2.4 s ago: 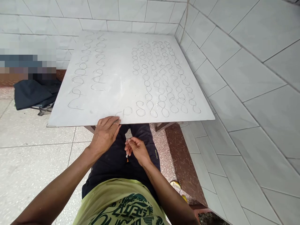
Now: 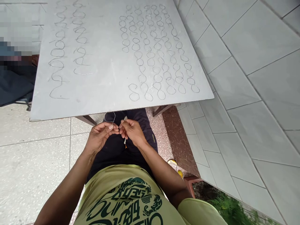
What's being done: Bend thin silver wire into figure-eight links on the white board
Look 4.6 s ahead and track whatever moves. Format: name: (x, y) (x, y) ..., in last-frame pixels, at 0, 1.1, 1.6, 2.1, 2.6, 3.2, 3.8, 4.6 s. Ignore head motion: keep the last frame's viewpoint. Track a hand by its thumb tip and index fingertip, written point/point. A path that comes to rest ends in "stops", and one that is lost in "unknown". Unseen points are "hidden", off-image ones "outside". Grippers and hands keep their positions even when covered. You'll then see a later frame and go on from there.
thin silver wire link: (111, 121) (111, 123) (111, 127) (114, 129) (112, 126) (112, 125) (111, 128) (110, 131)
left hand: (113, 127)/(115, 128) (106, 121)/(109, 121) (113, 126)/(115, 125) (115, 127)/(117, 127) (106, 124)/(109, 126) (104, 117)/(109, 121) (104, 123)/(106, 122) (107, 126)/(111, 126)
right hand: (120, 119)/(120, 127) (120, 122)/(119, 128) (117, 128)/(119, 134) (118, 127)/(120, 134) (115, 128)/(119, 133) (117, 128)/(121, 134) (118, 131)/(124, 137) (117, 135)/(123, 140)

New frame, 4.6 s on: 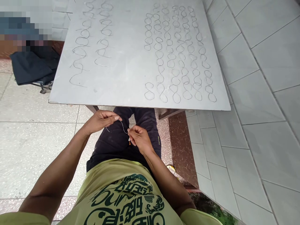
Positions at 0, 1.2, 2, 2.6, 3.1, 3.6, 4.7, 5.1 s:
thin silver wire link: (121, 124) (123, 115) (99, 72) stops
thin silver wire link: (149, 91) (149, 91) (149, 91) (149, 91) (148, 92) (141, 96) (131, 113) (126, 123)
left hand: (119, 118)/(121, 120) (113, 113)/(112, 114) (98, 68)/(93, 68) (87, 61)/(89, 64) (146, 108)/(150, 99) (137, 109)/(143, 107) (128, 116)/(128, 114) (128, 123)/(129, 123)
right hand: (127, 129)/(131, 135) (126, 124)/(126, 132) (123, 118)/(122, 124) (128, 122)/(127, 128) (130, 126)/(128, 132) (134, 122)/(132, 128) (131, 120)/(129, 124) (135, 118)/(134, 115)

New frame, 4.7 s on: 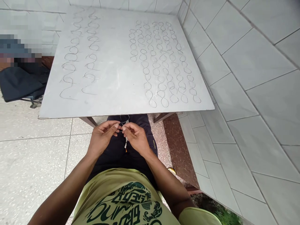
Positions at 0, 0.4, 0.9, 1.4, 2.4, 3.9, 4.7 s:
thin silver wire link: (123, 121) (119, 132) (121, 128) (124, 125) (119, 125) (118, 128) (120, 127)
left hand: (120, 125)/(121, 123) (121, 132)/(122, 131) (120, 128)/(121, 124) (124, 133)/(123, 134) (120, 131)/(119, 132) (112, 122)/(115, 124) (116, 126)/(115, 121)
right hand: (123, 128)/(122, 132) (127, 126)/(126, 123) (127, 129)/(125, 129) (124, 130)/(124, 131) (126, 125)/(125, 129) (124, 130)/(123, 135) (126, 130)/(124, 135)

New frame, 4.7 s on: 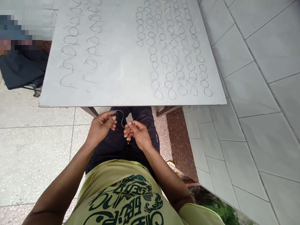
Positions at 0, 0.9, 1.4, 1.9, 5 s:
left hand: (117, 118)/(117, 112) (109, 112)/(112, 109) (109, 109)/(112, 112) (120, 122)/(121, 120) outside

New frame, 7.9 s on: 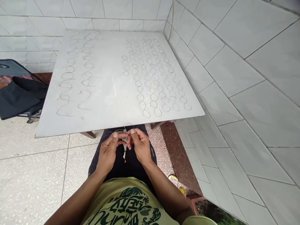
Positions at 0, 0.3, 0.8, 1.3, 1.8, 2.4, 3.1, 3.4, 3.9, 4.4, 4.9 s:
thin silver wire link: (123, 132) (124, 137) (122, 141) (118, 136) (121, 135) (118, 136) (116, 133) (117, 135) (119, 137) (121, 140) (122, 143)
left hand: (118, 135)/(126, 136) (123, 141)/(125, 137) (121, 142)/(121, 144) (123, 143)/(124, 140) (122, 142)/(123, 142) (121, 142)/(121, 142) (119, 139)/(121, 139) (120, 141)/(122, 138) (116, 137)/(118, 137) (114, 135)/(112, 142) (113, 135)/(120, 136)
right hand: (132, 130)/(128, 136) (131, 132)/(128, 139) (126, 139)/(125, 138) (126, 138)/(125, 146) (125, 140)/(126, 146) (127, 136)/(125, 143) (128, 138)/(125, 143) (125, 142)/(125, 145) (124, 145)/(122, 148) (121, 152)/(123, 157) (122, 152)/(123, 157)

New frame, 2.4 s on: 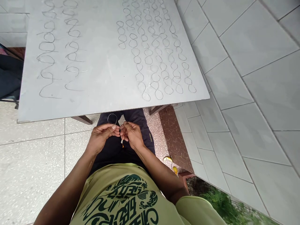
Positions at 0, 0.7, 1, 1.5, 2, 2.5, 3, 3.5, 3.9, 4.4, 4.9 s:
thin silver wire link: (114, 121) (112, 118) (113, 120) (115, 122) (117, 126) (117, 129) (114, 134) (116, 126) (113, 129) (115, 131) (114, 136)
left hand: (116, 128)/(117, 127) (114, 124)/(116, 124) (116, 126)/(117, 124) (111, 122)/(114, 122) (109, 120)/(107, 127) (108, 120)/(115, 121) (101, 114)/(113, 126) (116, 131)/(117, 128) (118, 135)/(118, 131) (108, 128)/(117, 120) (102, 118)/(111, 130)
right hand: (124, 121)/(121, 128) (124, 123)/(121, 128) (122, 127)/(121, 131) (120, 131)/(118, 134) (117, 138)/(120, 142) (118, 137)/(120, 142) (117, 140)/(119, 145) (119, 137)/(120, 142) (120, 138)/(121, 143) (120, 135)/(120, 140) (118, 138)/(119, 144)

